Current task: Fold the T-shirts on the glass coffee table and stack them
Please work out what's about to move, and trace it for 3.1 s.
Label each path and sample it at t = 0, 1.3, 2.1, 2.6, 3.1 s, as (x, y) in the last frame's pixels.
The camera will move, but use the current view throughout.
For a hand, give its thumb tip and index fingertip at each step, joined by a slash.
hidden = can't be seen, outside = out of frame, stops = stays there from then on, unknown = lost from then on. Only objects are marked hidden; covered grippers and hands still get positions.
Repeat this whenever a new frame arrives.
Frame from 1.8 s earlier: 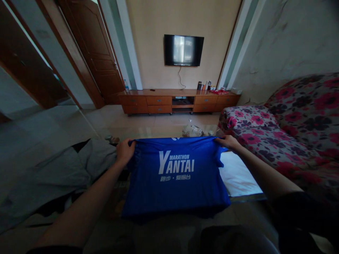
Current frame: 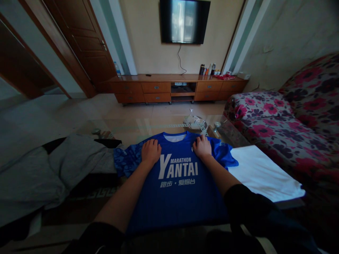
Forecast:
blue Yantai Marathon T-shirt: (177, 183) (176, 183) (176, 191) stops
left hand: (160, 146)/(159, 141) (115, 164)/(112, 166) (130, 176)/(143, 163) (141, 179)/(145, 167) (142, 184)/(146, 179)
right hand: (194, 142)/(195, 139) (180, 191)/(177, 184) (183, 210)/(178, 187) stops

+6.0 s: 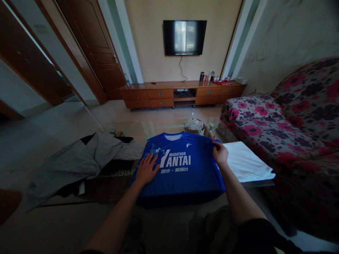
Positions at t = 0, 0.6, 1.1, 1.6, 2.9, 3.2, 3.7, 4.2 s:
right hand: (216, 148)/(216, 144) (196, 159)/(194, 158) (212, 150)/(211, 151) (211, 155)/(211, 156) (192, 144)/(198, 138) (190, 141)/(196, 136) (190, 142)/(195, 136) (194, 156)/(196, 146)

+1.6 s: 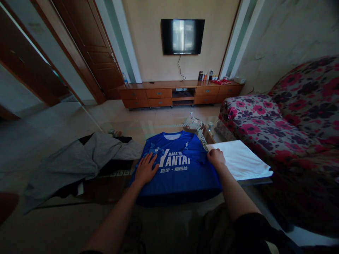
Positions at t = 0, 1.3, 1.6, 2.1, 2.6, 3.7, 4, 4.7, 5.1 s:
right hand: (210, 154)/(210, 154) (191, 143)/(197, 137) (189, 141)/(195, 135) (189, 142)/(194, 136) (193, 155)/(195, 145) (187, 155)/(185, 147) (185, 157)/(183, 148) (202, 167)/(201, 155) (202, 171)/(202, 159)

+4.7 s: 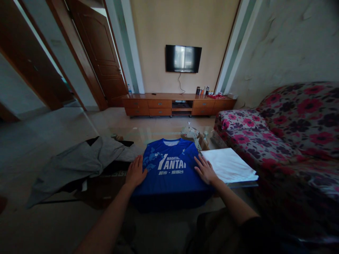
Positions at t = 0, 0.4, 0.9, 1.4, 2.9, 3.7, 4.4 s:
left hand: (145, 168)/(142, 157) (137, 172)/(136, 169) (137, 169)/(139, 168) (135, 169)/(139, 166) (136, 169)/(135, 171) (143, 171)/(147, 168) (137, 168)/(138, 165)
right hand: (196, 168)/(196, 158) (196, 171)/(196, 161) (191, 171)/(190, 162) (191, 171)/(189, 164) (209, 163)/(208, 159) (207, 162)/(206, 159) (204, 162)/(203, 160)

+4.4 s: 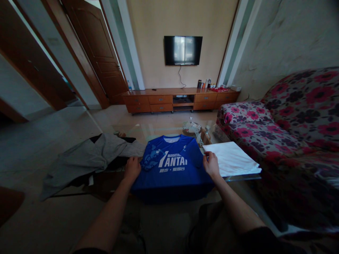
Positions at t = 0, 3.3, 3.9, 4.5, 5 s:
left hand: (140, 163)/(140, 160) (147, 178)/(149, 166) (144, 176)/(140, 182) (139, 175)/(139, 177) (135, 170)/(138, 160)
right hand: (205, 156)/(204, 154) (203, 168)/(204, 166) (202, 172)/(207, 175) (206, 163)/(208, 167) (210, 160)/(208, 153)

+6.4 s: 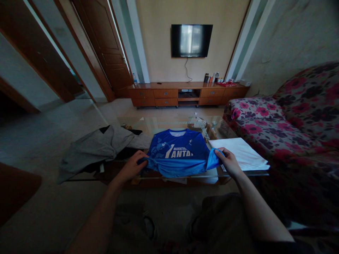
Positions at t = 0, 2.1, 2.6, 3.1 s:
left hand: (147, 162)/(149, 161) (116, 188)/(116, 184) (135, 160)/(137, 158) (132, 156)/(132, 154)
right hand: (216, 152)/(217, 154) (252, 181)/(245, 177) (228, 154)/(228, 153) (231, 150)/(230, 152)

